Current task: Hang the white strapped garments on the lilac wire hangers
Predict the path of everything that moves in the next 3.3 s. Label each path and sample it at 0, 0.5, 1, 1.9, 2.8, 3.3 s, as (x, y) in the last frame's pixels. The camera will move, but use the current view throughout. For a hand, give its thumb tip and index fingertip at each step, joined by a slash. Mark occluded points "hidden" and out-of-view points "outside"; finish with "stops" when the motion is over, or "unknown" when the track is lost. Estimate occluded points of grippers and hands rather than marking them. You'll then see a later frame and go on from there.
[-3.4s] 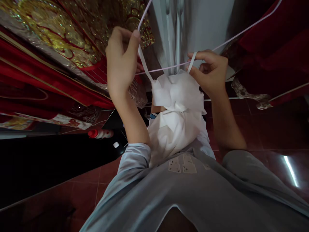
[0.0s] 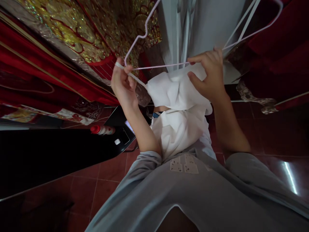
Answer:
lilac wire hanger: (193, 62) (186, 62) (189, 60) (194, 60) (195, 62) (196, 62)
left hand: (108, 66)/(119, 55) (150, 63)/(158, 65) (149, 61)/(155, 64) (154, 63)/(161, 65) unknown
right hand: (190, 75)/(186, 64) (198, 70)/(195, 56) (231, 42)/(225, 42) (233, 44)/(248, 17) (204, 69)/(220, 37) (202, 73)/(223, 39)

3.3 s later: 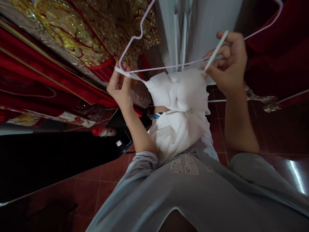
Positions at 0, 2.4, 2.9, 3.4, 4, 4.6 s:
lilac wire hanger: (194, 62) (190, 61) (191, 61) (190, 64) (182, 66) (176, 67)
left hand: (129, 74)/(120, 64) (146, 65)/(150, 67) (149, 67)/(152, 68) (153, 68)/(159, 72) (95, 38)/(108, 19) (134, 70)/(137, 61)
right hand: (200, 72)/(220, 38) (238, 23)/(242, 1) (210, 61)/(210, 44) (187, 71)/(186, 67) (182, 74)/(180, 68) (179, 77)/(177, 68)

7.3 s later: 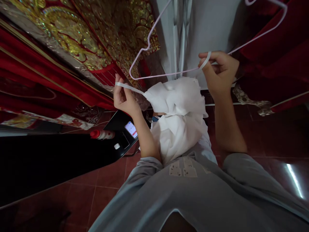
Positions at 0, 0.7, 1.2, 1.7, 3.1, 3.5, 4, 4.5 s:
lilac wire hanger: (197, 68) (194, 71) (187, 73) (195, 67) (196, 66) (193, 66) (193, 66) (184, 67)
white strapped garment: (178, 115) (181, 115) (179, 115) (184, 113) (178, 114) (176, 112) (173, 112) (177, 113)
left hand: (127, 81)/(126, 76) (129, 60)/(134, 67) (143, 72)/(151, 75) (144, 69)/(151, 76) (153, 75)/(157, 81) (118, 56)/(138, 46) (107, 72)/(109, 67) (154, 63)/(160, 71)
right hand: (202, 61)/(200, 58) (197, 64)/(198, 59) (194, 67)/(195, 58) unknown

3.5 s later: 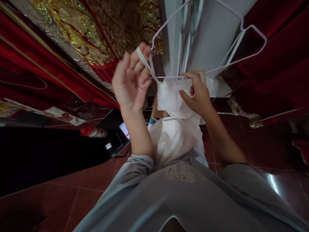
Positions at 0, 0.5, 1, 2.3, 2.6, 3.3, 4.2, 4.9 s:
lilac wire hanger: (196, 75) (195, 74) (188, 74) (186, 76) (193, 75) (192, 75) (190, 76) (189, 76)
left hand: (122, 55)/(146, 49) (109, 70)/(112, 65) (158, 67)/(164, 75) (153, 64)/(157, 74) (158, 65)/(162, 75) (124, 76)/(126, 74) (147, 44)/(143, 54) (148, 67)/(151, 74)
right hand: (182, 94)/(182, 76) (185, 93)/(184, 75) (183, 91)/(184, 72) (298, 51)/outside (259, 54)/(267, 37) (205, 72)/(208, 60) (200, 78)/(206, 63) (242, 68)/(264, 50)

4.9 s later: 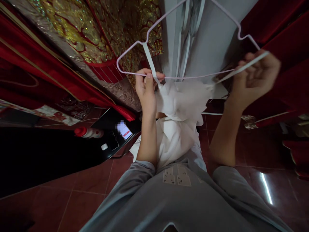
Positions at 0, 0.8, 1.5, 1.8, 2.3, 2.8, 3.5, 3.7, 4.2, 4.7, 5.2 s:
lilac wire hanger: (189, 77) (190, 78) (186, 80) (180, 79) (181, 78) (178, 78) (180, 79) (180, 79) (179, 79) (177, 78) (190, 78)
white strapped garment: (178, 120) (178, 120) (174, 120) (172, 120) (170, 118) (175, 121) (177, 122) (177, 121) (177, 122) (179, 120) (180, 123)
left hand: (148, 67)/(150, 74) (150, 72)/(153, 76) (154, 76)/(157, 83) (109, 41)/(144, 56) (77, 58)/(90, 34) (157, 70)/(162, 73) (158, 69)/(161, 76) (158, 68)/(162, 76) (157, 69)/(161, 77) (156, 71)/(161, 76) (165, 71)/(168, 77)
right hand: (241, 72)/(262, 55) (223, 50)/(220, 39) (184, 89)/(185, 80) (183, 90)/(183, 79) (181, 91)/(182, 79) (179, 92)/(181, 77) (210, 88)/(216, 79) (210, 88)/(214, 79) (231, 72)/(229, 67) (280, 80)/(297, 66) (196, 87)/(211, 65)

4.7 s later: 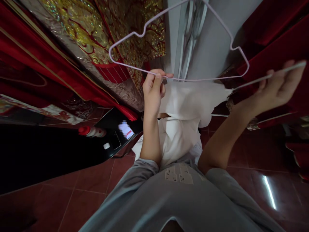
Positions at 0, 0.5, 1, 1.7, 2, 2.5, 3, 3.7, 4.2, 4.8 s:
lilac wire hanger: (180, 79) (193, 79) (193, 81) (199, 83) (200, 82) (200, 80) (198, 80) (192, 80) (183, 81) (191, 81)
left hand: (160, 72)/(165, 77) (168, 72)/(171, 78) (142, 83)/(140, 72) (152, 50)/(143, 33) (152, 45)/(152, 34) (145, 75)/(152, 74) (145, 72)/(152, 75) (147, 70)/(154, 76) (147, 72)/(153, 74) (125, 52)/(150, 51)
right hand: (280, 81)/(296, 68) (198, 87)/(213, 66) (204, 81)/(209, 70) (207, 83)/(212, 75) (204, 83)/(209, 75) (199, 83)/(204, 73) (260, 71)/(277, 55) (253, 47)/(252, 34) (185, 90)/(185, 82) (194, 89)/(194, 81)

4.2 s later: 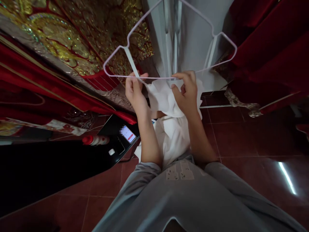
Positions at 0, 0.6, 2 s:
lilac wire hanger: (171, 78) (179, 77) (177, 74)
left hand: (133, 75)/(139, 76) (103, 60)/(127, 55) (138, 75)/(145, 78)
right hand: (175, 87)/(173, 78) (184, 85)/(182, 77) (203, 84)/(209, 74)

